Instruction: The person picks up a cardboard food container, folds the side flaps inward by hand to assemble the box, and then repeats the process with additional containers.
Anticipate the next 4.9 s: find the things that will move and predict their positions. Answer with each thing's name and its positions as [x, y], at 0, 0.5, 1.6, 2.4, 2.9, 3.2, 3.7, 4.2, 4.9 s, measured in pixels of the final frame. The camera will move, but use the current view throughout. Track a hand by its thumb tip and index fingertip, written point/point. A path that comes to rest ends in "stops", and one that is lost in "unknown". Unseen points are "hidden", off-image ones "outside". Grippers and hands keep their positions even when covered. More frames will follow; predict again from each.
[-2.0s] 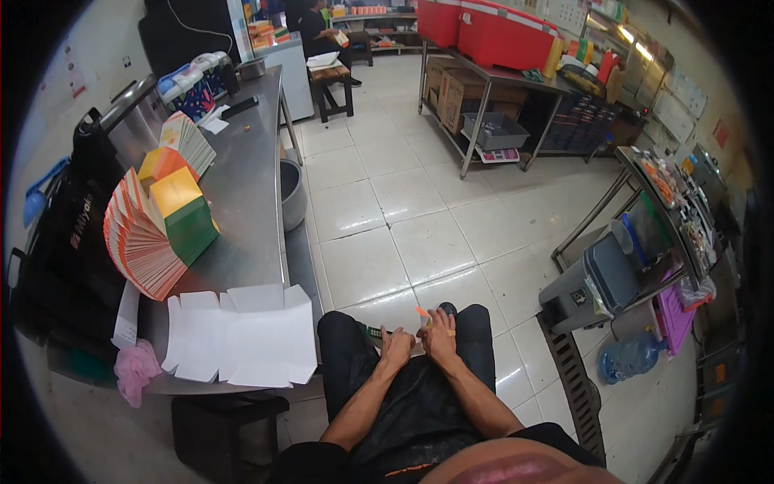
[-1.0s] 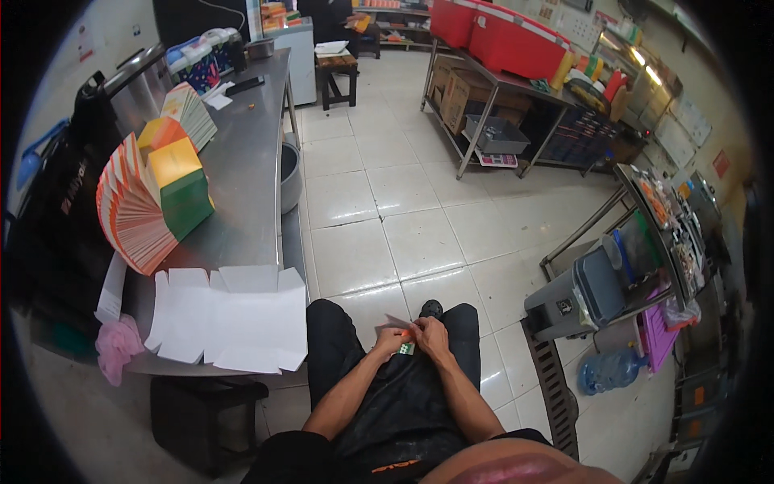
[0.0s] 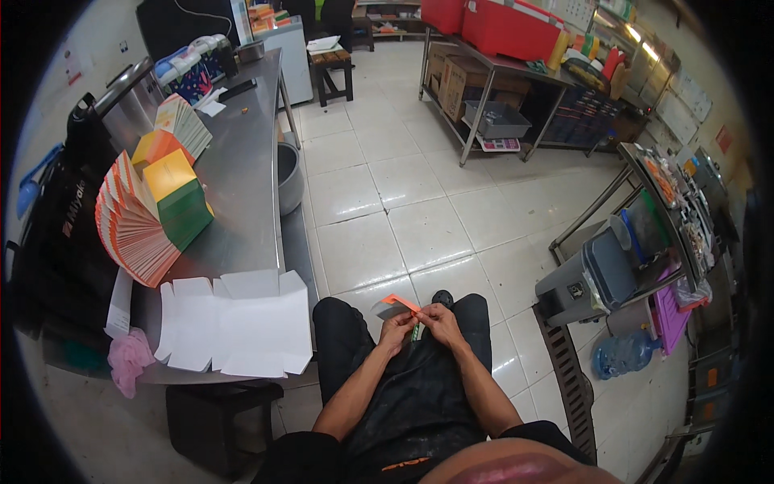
left hand: [416, 316]/[417, 310] [410, 318]/[411, 311] [399, 305]/[409, 307] [410, 310]/[413, 311] [412, 313]/[414, 314] [412, 313]/[414, 313] [408, 312]/[411, 314] [410, 309]/[414, 312] [415, 306]/[418, 310]

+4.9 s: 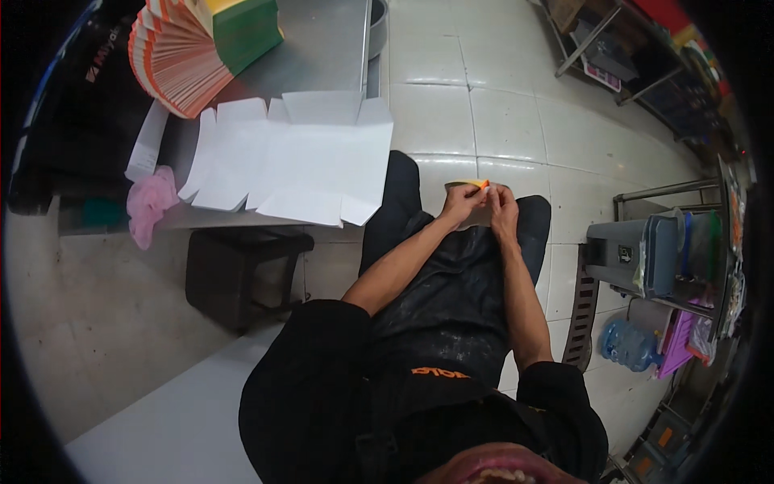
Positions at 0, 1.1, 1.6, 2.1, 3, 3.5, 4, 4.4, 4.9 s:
left hand: [484, 189]/[485, 195] [488, 192]/[488, 187] [487, 194]/[487, 195] [482, 191]/[482, 191] [479, 191]/[482, 193] [479, 191]/[481, 192] [470, 202]/[470, 202] [478, 187]/[478, 185] [483, 195]/[483, 191]
right hand: [491, 186]/[490, 185] [491, 189]/[492, 187] [490, 192]/[493, 190] [487, 190]/[485, 189] [489, 192]/[491, 190] [490, 191]/[491, 190] [476, 207]/[475, 201] [484, 194]/[483, 192] [490, 197]/[495, 192]

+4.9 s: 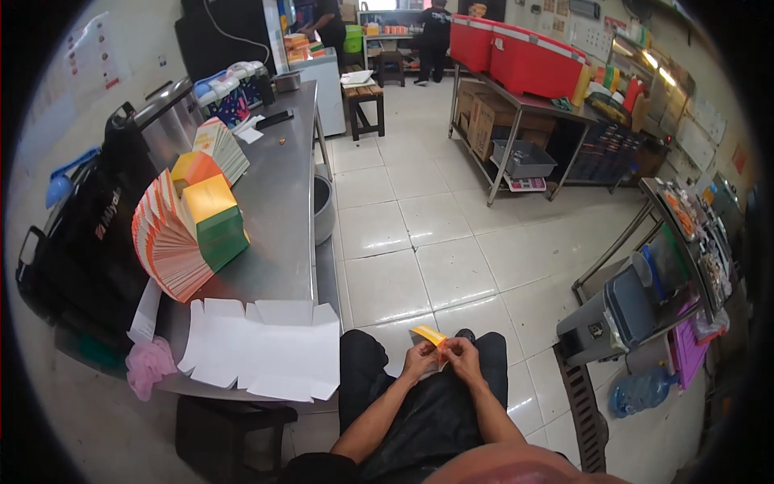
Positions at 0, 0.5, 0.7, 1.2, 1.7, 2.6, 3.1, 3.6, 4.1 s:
orange, yellow and green cardboard food container: [429, 342] [461, 332] [442, 372] [420, 387] [416, 393] [415, 406] stops
left hand: [438, 347]/[438, 344] [446, 357]/[451, 359] [425, 389]/[421, 391] [424, 370]/[419, 362] [424, 383]/[419, 380] [434, 394]/[428, 380] [431, 389]/[427, 377] [436, 395]/[434, 382] [430, 389]/[428, 380]
right hand: [444, 347]/[447, 341] [507, 324]/[482, 324] [477, 343]/[470, 340] [436, 381]/[433, 363] [448, 380]/[446, 373] [450, 382]/[443, 383] [444, 382]/[439, 374] [448, 378]/[442, 370] [451, 376]/[445, 372]

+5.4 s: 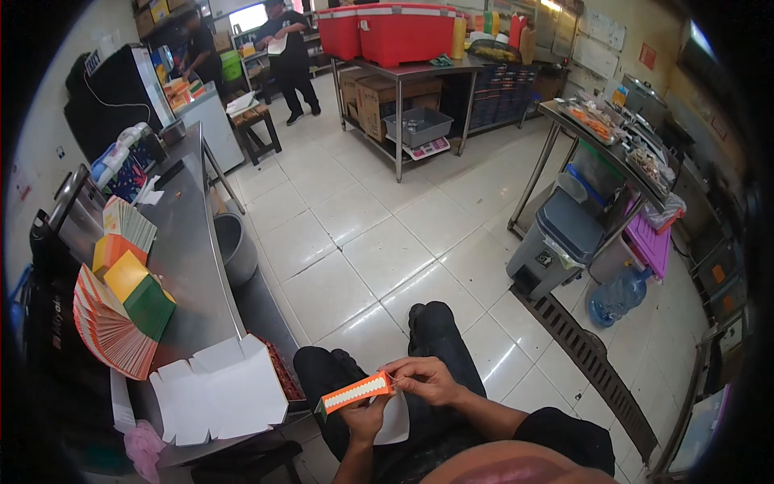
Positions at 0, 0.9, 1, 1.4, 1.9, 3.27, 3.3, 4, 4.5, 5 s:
orange, yellow and green cardboard food container: [369, 399] [363, 385] [367, 386] [367, 393] [397, 396] [371, 322] [373, 322] [339, 379] [334, 377] [353, 362]
left hand: [392, 389]/[380, 378] [382, 381]/[375, 376] [383, 380]/[373, 375] [380, 375]/[361, 371] [368, 375]/[369, 374] [398, 376]/[395, 368] [395, 374]/[393, 367] [383, 376]/[379, 364] [382, 376]/[379, 367] [375, 369]/[376, 362]
right hand: [401, 380]/[394, 381] [390, 378]/[384, 371] [390, 376]/[383, 369] [387, 384]/[379, 368] [406, 376]/[399, 370] [405, 356]/[407, 355] [406, 357]/[407, 355] [391, 368]/[388, 355] [390, 377]/[385, 368] [387, 376]/[382, 368]

